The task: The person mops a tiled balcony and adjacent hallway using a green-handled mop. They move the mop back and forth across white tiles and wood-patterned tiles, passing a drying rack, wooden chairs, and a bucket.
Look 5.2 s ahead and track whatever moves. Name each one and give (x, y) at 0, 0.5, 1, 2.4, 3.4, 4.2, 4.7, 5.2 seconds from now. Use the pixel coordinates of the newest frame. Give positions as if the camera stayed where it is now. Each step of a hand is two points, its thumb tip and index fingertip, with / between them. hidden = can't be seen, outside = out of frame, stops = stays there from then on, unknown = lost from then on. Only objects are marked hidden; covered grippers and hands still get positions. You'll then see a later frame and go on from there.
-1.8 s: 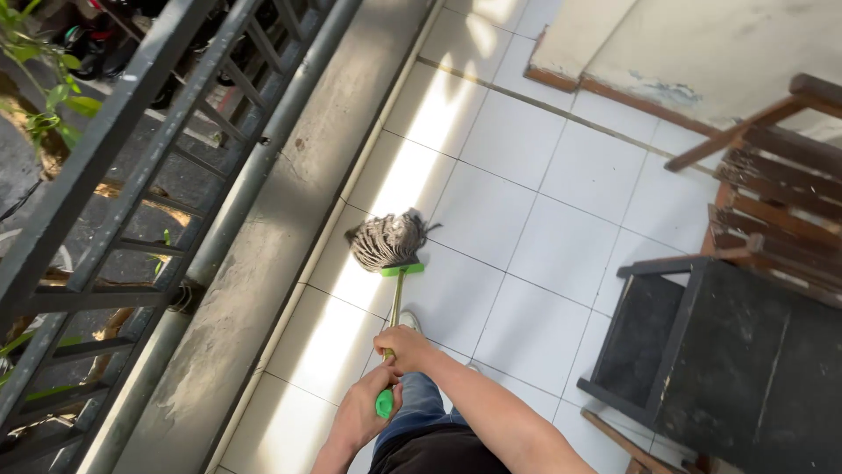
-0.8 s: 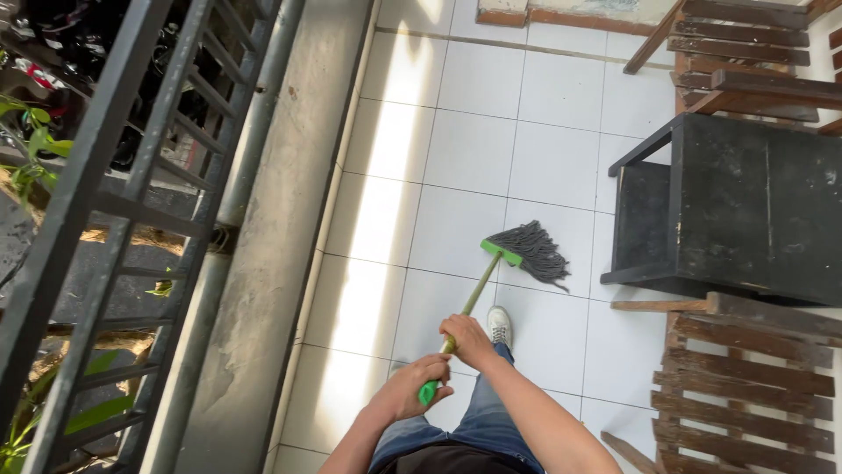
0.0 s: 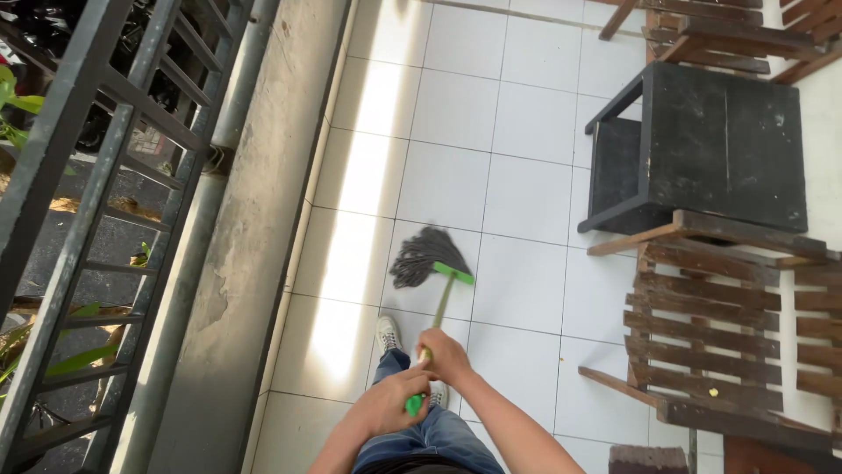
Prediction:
green-handled mop with grey strings: (447, 291) (467, 357) (257, 426) outside outside outside outside outside
left hand: (426, 401)/(422, 401) (424, 462)/(413, 457) outside outside outside outside outside outside
right hand: (420, 353)/(424, 355) (428, 401)/(431, 395) outside outside outside outside outside outside

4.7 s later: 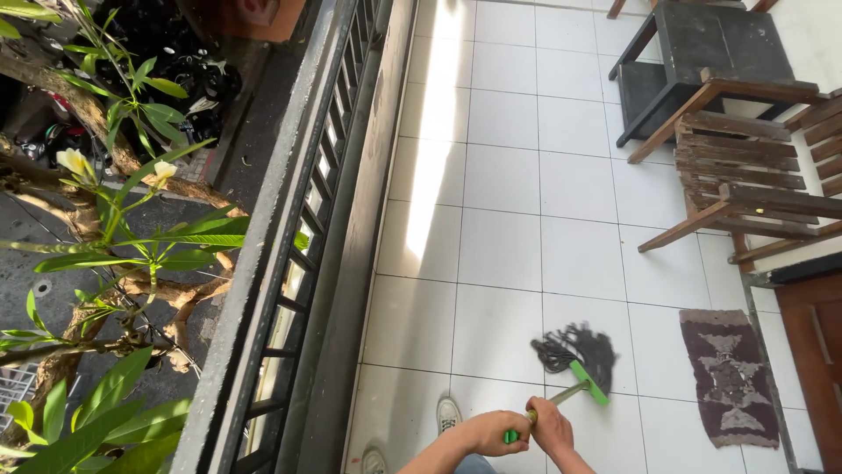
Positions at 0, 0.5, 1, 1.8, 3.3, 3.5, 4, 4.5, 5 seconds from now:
green-handled mop with grey strings: (571, 391) (405, 400) outside outside outside outside outside outside outside
left hand: (525, 447)/(519, 447) (384, 467)/(372, 467) outside outside outside outside outside outside outside
right hand: (531, 414)/(529, 415) (381, 421)/(375, 413) outside outside outside outside outside outside outside

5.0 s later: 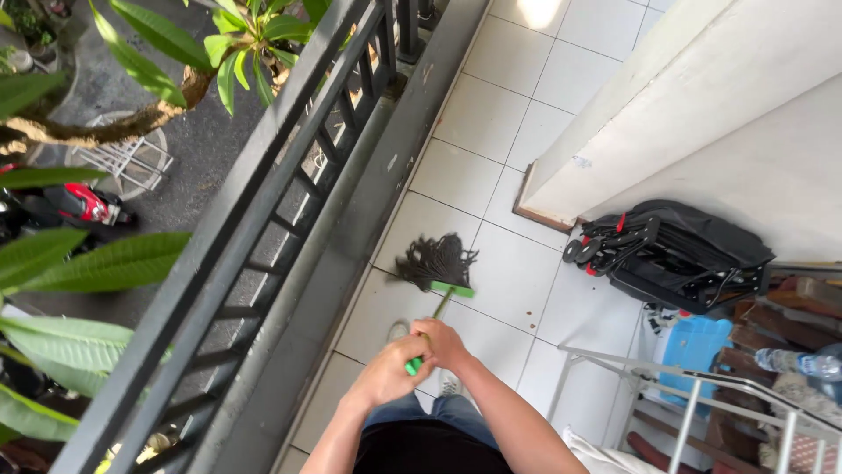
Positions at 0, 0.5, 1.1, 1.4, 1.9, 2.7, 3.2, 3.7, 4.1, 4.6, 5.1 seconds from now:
green-handled mop with grey strings: (443, 303) (506, 378) (294, 406) (358, 446) outside outside outside outside outside outside outside
left hand: (434, 362)/(420, 368) (505, 447)/(496, 449) outside outside outside outside outside outside outside outside outside
right hand: (415, 345)/(420, 344) (492, 401)/(491, 402) (285, 453)/(294, 442) outside outside outside outside outside outside outside outside

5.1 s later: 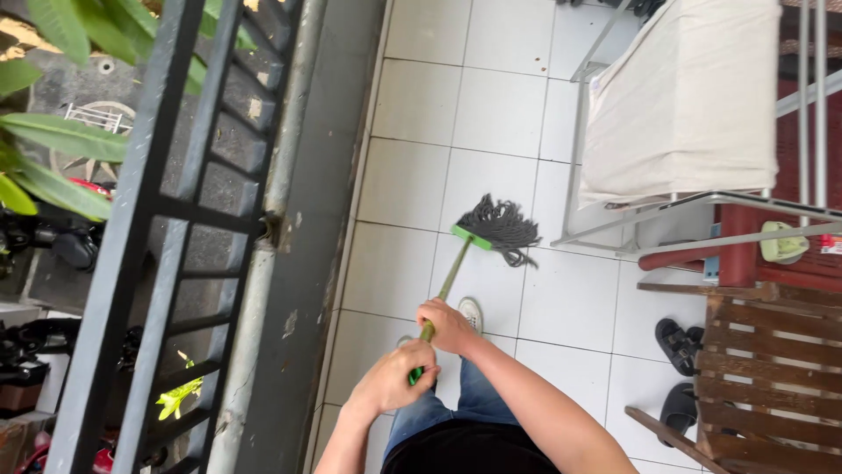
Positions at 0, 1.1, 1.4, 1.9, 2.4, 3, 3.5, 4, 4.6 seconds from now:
green-handled mop with grey strings: (455, 267) (670, 431) (599, 431) outside outside outside outside outside outside
left hand: (436, 369)/(421, 377) outside outside outside outside outside outside outside outside
right hand: (425, 326)/(426, 328) (605, 459)/(609, 455) (528, 462)/(526, 457) outside outside outside outside outside outside

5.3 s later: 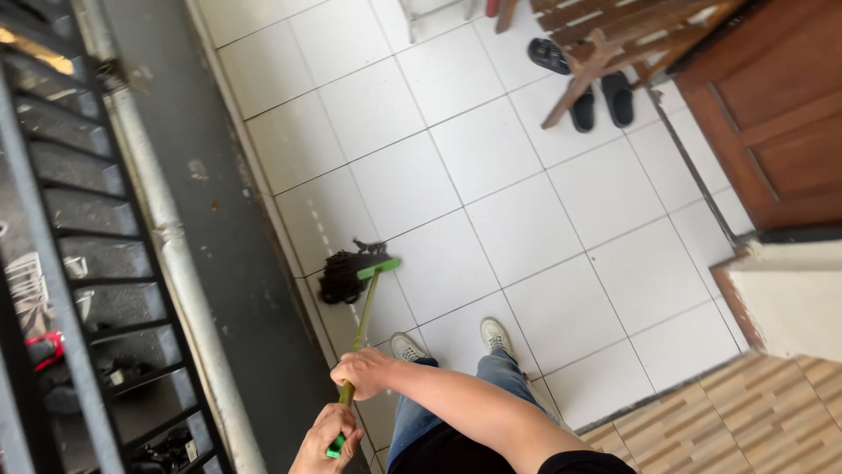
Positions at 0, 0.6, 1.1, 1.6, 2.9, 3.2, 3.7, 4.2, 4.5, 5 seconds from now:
green-handled mop with grey strings: (367, 305) (621, 248) (407, 293) (379, 290) (586, 324) (685, 266) outside (748, 394) (791, 434) outside
left hand: (361, 431)/(347, 441) (590, 346)/(577, 350) (378, 403)/(373, 417) (421, 387)/(418, 400) (703, 366)/(706, 389) (818, 329)/(814, 340) outside outside outside outside
right hand: (353, 382)/(352, 387) (568, 303)/(564, 302) (379, 360)/(376, 362) (401, 358)/(400, 356) (606, 363)/(610, 362) (694, 314)/(694, 315) (822, 271)/(818, 272) (737, 443)/(739, 446) (791, 469)/(795, 473) outside

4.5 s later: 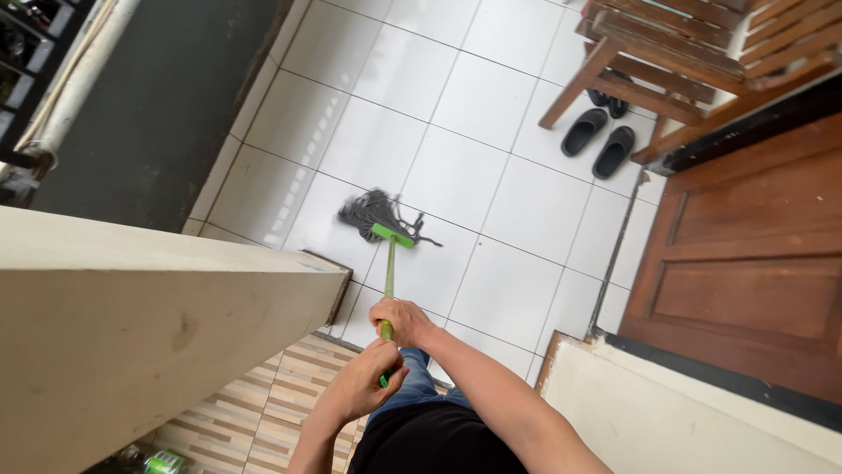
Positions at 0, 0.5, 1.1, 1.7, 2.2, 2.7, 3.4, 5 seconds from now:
green-handled mop with grey strings: (391, 267) (559, 338) (366, 412) outside outside outside outside outside
left hand: (405, 369)/(389, 375) (533, 452)/(521, 452) outside outside outside outside outside outside
right hand: (382, 324)/(381, 327) (512, 381)/(514, 381) (313, 462)/(320, 471) outside outside outside outside outside

